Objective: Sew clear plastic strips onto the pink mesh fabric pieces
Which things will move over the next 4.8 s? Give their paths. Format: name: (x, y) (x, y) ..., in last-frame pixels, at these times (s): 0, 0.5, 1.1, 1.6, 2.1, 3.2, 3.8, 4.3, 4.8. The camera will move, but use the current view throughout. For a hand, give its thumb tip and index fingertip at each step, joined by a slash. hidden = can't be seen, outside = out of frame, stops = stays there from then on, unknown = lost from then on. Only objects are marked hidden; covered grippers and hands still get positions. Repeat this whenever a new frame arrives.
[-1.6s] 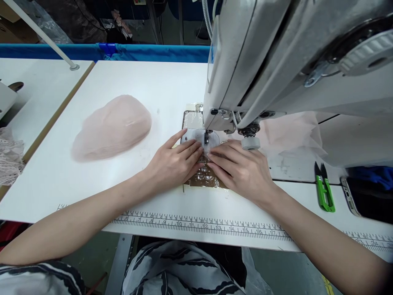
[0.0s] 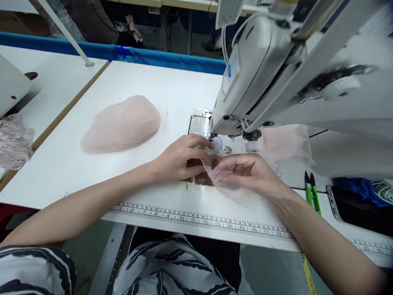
sheer pink mesh piece: (220, 174) (170, 190) (150, 233) (109, 191) (120, 113) (120, 122) (113, 124) (125, 123) (120, 127)
left hand: (205, 164)/(210, 162) (199, 158)/(181, 171) outside (105, 172)/(118, 169) (114, 92)/(121, 96) (117, 142)/(114, 108) (90, 127)/(96, 115) (120, 149)/(113, 117) (130, 155)/(143, 149)
right hand: (219, 174)/(213, 170) (214, 185)/(212, 182) (172, 173)/(172, 175) (126, 148)/(123, 144) (135, 121)/(140, 92) (146, 134)/(154, 107) (155, 116)/(147, 106) (144, 102)/(147, 99) (279, 149)/(256, 141)

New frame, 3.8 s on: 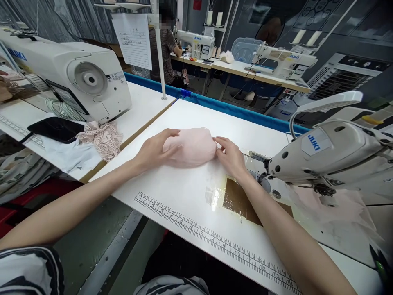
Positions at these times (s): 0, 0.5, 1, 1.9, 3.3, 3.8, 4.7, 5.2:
sheer pink mesh piece: hidden hidden (324, 196) hidden (349, 254) (259, 256) (264, 251) (271, 238)
left hand: (181, 145)/(181, 136) (184, 166)/(182, 138) (203, 175)/(215, 174) (334, 238)/(332, 218) (313, 257)/(321, 247) (260, 216)/(249, 214) (275, 214)/(257, 209) (277, 205)/(267, 199)
right hand: (218, 147)/(211, 137) (212, 134)/(209, 131) (344, 211)/(313, 195) unknown

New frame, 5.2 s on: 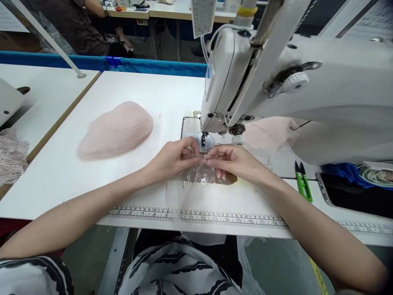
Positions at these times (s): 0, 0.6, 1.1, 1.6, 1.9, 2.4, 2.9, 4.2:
sheer pink mesh piece: (200, 193) (199, 189) (199, 190) (198, 190) (198, 192) (198, 190) (206, 176) (207, 170)
left hand: (204, 160)/(195, 157) (197, 158)/(201, 160) (198, 158)/(197, 159) (199, 160)/(201, 156) (200, 163)/(201, 162) (198, 167)/(198, 165) (199, 165)/(207, 160) (205, 166)/(206, 153)
right hand: (204, 163)/(206, 164) (207, 160)/(205, 157) (207, 164)/(205, 161) (208, 163)/(205, 163) (211, 168)/(205, 171) (207, 159)/(205, 165) (210, 147)/(208, 150) (211, 153)/(208, 144)

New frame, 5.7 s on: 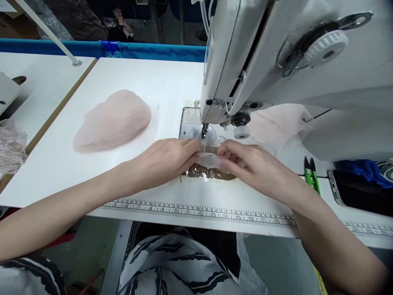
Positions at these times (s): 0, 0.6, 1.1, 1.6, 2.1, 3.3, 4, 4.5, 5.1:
sheer pink mesh piece: (208, 158) (206, 148) (206, 155) (206, 149) (206, 146) (204, 141) (204, 141) (202, 136) (201, 134)
left hand: (198, 157)/(192, 158) (203, 149)/(193, 161) (195, 160)/(207, 155) (195, 153)/(207, 148) (194, 148)/(205, 144) (195, 147)/(205, 142) (194, 149)/(202, 147) (194, 144)/(202, 142) (196, 140)/(203, 140)
right hand: (218, 162)/(218, 162) (216, 148)/(210, 147) (217, 160)/(209, 162) (216, 153)/(208, 156) (214, 150)/(207, 152) (213, 144)/(210, 143) (212, 149)/(207, 147) (212, 146)/(207, 143) (212, 142)/(209, 139)

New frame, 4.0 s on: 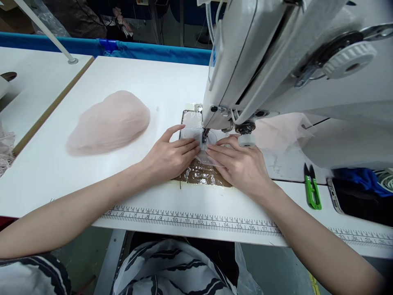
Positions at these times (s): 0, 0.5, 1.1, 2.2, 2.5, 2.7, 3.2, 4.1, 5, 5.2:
sheer pink mesh piece: (204, 146) (203, 141) (201, 138) (203, 136) (203, 136) (203, 136) (203, 136) (200, 156) (204, 157) (205, 156)
left hand: (194, 154)/(202, 152) (194, 149)/(202, 147) (196, 145)/(204, 145) (195, 145)/(205, 144) (196, 145)/(205, 144) (196, 145)/(204, 144) (196, 147)/(202, 141) (200, 152)/(195, 149) (205, 163)/(206, 148) (205, 163)/(206, 147)
right hand: (213, 154)/(208, 152) (212, 151)/(207, 148) (212, 147)/(209, 143) (214, 147)/(208, 142) (213, 146)/(210, 145) (213, 146)/(209, 143) (215, 147)/(209, 140) (223, 156)/(205, 155) (214, 151)/(210, 139) (213, 151)/(210, 140)

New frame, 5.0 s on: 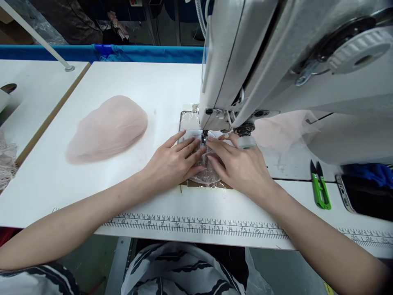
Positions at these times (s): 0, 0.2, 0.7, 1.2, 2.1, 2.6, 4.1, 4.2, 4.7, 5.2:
sheer pink mesh piece: (204, 159) (205, 159) (205, 158) (204, 162) (203, 158) (203, 152) (201, 143) (200, 142) (200, 137) (201, 136)
left hand: (205, 166)/(206, 149) (205, 166)/(206, 149) (205, 166)/(206, 149) (197, 164)/(204, 158) (195, 163)/(202, 156) (195, 160)/(203, 150) (198, 166)/(202, 154) (198, 163)/(202, 153) (199, 159)/(201, 147) (198, 153)/(200, 139)
right hand: (213, 153)/(209, 141) (213, 153)/(209, 141) (214, 153)/(209, 139) (206, 185)/(205, 159) (215, 166)/(205, 167) (215, 162)/(207, 164) (213, 161)/(206, 156) (213, 160)/(206, 154) (211, 155)/(204, 149) (216, 153)/(213, 146)

